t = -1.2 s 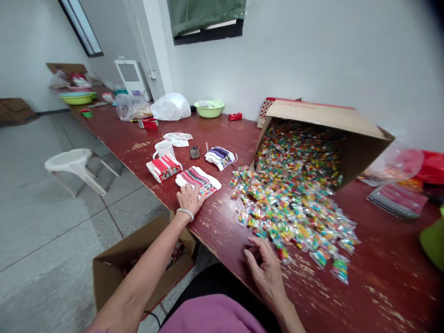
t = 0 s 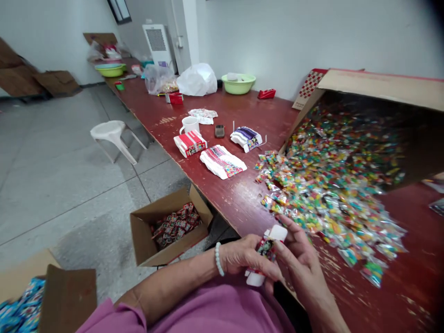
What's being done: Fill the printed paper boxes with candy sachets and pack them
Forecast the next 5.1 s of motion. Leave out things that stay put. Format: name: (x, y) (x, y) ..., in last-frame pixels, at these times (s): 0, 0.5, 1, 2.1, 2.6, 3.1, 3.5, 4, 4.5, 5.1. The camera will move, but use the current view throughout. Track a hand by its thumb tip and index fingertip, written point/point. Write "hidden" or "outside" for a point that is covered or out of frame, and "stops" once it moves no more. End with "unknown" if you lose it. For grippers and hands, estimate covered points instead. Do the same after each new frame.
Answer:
colorful printed paper box: (264, 252) (268, 232) (272, 247) (279, 251) (271, 245) (270, 248) (249, 214) (270, 238) (272, 237) (266, 240)
clear candy sachet: hidden hidden hidden hidden (319, 239) (319, 239) (310, 238) (298, 235) (290, 236) hidden
left hand: (282, 277)/(279, 279) (283, 252)/(280, 244) (282, 240)/(279, 230) (293, 230)/(296, 229) (280, 218)/(285, 220) (281, 239)/(282, 227) (249, 216)/(253, 204) (263, 246)/(273, 240) (262, 249)/(277, 239) (272, 215)/(284, 232)
right hand: (277, 241)/(277, 219) (281, 232)/(272, 226) (288, 232)/(283, 234) (293, 235)/(292, 239) (284, 238)/(278, 229) (279, 237)/(274, 229) (306, 236)/(311, 237) (299, 240)/(291, 233) (293, 239)/(290, 236) (300, 241)/(293, 236)

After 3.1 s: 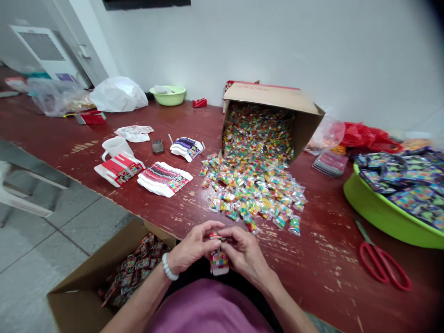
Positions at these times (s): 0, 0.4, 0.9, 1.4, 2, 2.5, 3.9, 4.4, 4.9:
colorful printed paper box: (219, 254) (199, 228) (220, 243) (220, 241) (214, 248) (218, 252) hidden hidden hidden
clear candy sachet: (253, 226) (252, 225) (236, 230) (228, 236) hidden hidden hidden hidden hidden
left hand: (224, 241)/(227, 228) (198, 230)/(202, 215) (214, 255)/(222, 243) (214, 258)/(226, 241) (214, 222)/(229, 231) (219, 224)/(229, 220) unknown
right hand: (224, 239)/(220, 234) (250, 224)/(255, 223) (240, 234)/(233, 230) (234, 236)/(231, 234) (237, 236)/(232, 234) (227, 236)/(226, 231) (225, 239)/(228, 221) stops

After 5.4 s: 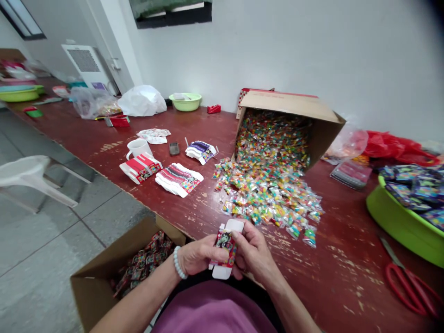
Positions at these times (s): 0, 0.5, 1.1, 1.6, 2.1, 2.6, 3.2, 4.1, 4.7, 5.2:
colorful printed paper box: (226, 249) (226, 242) (236, 241) (231, 254) (229, 253) (228, 253) (228, 248) (210, 226) (226, 236) (237, 246)
clear candy sachet: hidden hidden hidden hidden hidden hidden hidden hidden (282, 218) (253, 230)
left hand: (230, 261)/(238, 261) (244, 257)/(241, 255) (237, 240)/(230, 217) (237, 235)/(236, 225) (232, 225)/(245, 232) (232, 226)/(246, 236) (228, 220)/(241, 224) (212, 219)/(204, 217) (230, 245)/(232, 232) (243, 263)/(248, 247)

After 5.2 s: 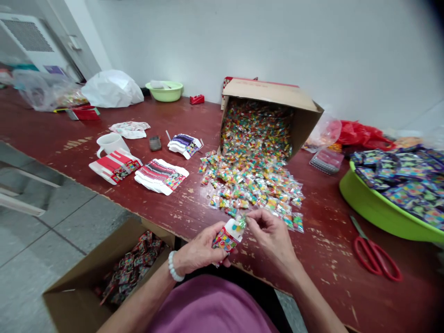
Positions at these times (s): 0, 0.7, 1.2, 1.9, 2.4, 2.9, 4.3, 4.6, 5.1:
colorful printed paper box: (225, 240) (222, 245) (217, 244) (217, 246) (216, 249) (206, 246) hidden hidden hidden
colorful printed paper box: hidden hidden hidden hidden hidden hidden (172, 179) (201, 216) (207, 262)
left hand: (232, 257)/(236, 240) (229, 237)/(236, 230) (218, 218)/(226, 217) (223, 219)/(233, 216) (222, 221)/(235, 222) (209, 219)/(216, 218) (171, 188)/(166, 182) (194, 217)/(184, 215) (218, 292)/(227, 281)
right hand: (247, 219)/(246, 223) (238, 234)/(230, 234) (230, 232)/(228, 230) (229, 231)/(227, 233) (225, 232)/(224, 236) (207, 256)/(204, 221) (215, 236)/(213, 225) (217, 220)/(220, 208) (217, 244)/(210, 224)

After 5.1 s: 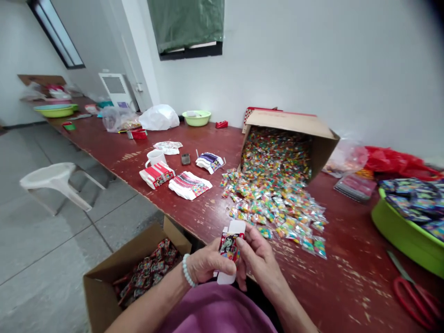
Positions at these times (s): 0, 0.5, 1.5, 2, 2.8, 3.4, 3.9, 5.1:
colorful printed paper box: (230, 252) (241, 244) (251, 243) (251, 240) (240, 248) (240, 236) (235, 224) (239, 239)
left hand: (238, 273)/(245, 271) (254, 266)/(251, 249) (255, 220)/(258, 224) (255, 215)/(264, 224) (245, 225)/(252, 228) (246, 225)/(247, 221) (238, 215)/(232, 209) (245, 216)/(251, 221)
right hand: (238, 238)/(232, 224) (250, 241)/(243, 240) (264, 223)/(260, 225) (262, 220)/(261, 225) (248, 232)/(246, 234) (263, 225)/(259, 218) (263, 226)/(262, 228) (252, 228)/(249, 228)

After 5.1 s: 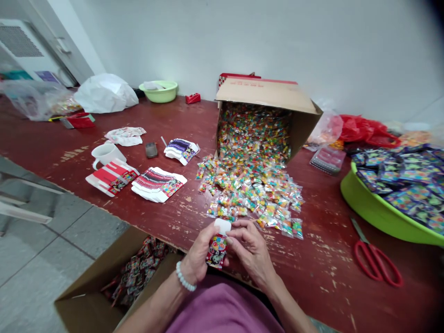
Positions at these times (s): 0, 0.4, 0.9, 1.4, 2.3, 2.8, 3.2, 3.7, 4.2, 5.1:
colorful printed paper box: (217, 250) (220, 251) (223, 252) (215, 249) (94, 268) (107, 266) hidden hidden hidden hidden
colorful printed paper box: hidden hidden hidden hidden (169, 190) (169, 190) (169, 190) (174, 195) (201, 260) (220, 238)
left hand: (222, 225)/(230, 225) (225, 224)/(232, 219) (222, 223)/(239, 227) (218, 225)/(226, 220) (93, 249)/(97, 249) (112, 236)/(111, 226) (174, 196)/(168, 189) (175, 205)/(171, 202) (207, 269)/(215, 276) (220, 237)/(214, 216)
right hand: (230, 238)/(227, 238) (233, 235)/(228, 237) (228, 237)/(230, 242) (213, 264)/(216, 230) (206, 247)/(201, 242) (205, 248)/(201, 244) (207, 246)/(202, 245) (208, 241)/(208, 231) (212, 238)/(210, 227) (230, 227)/(231, 216)

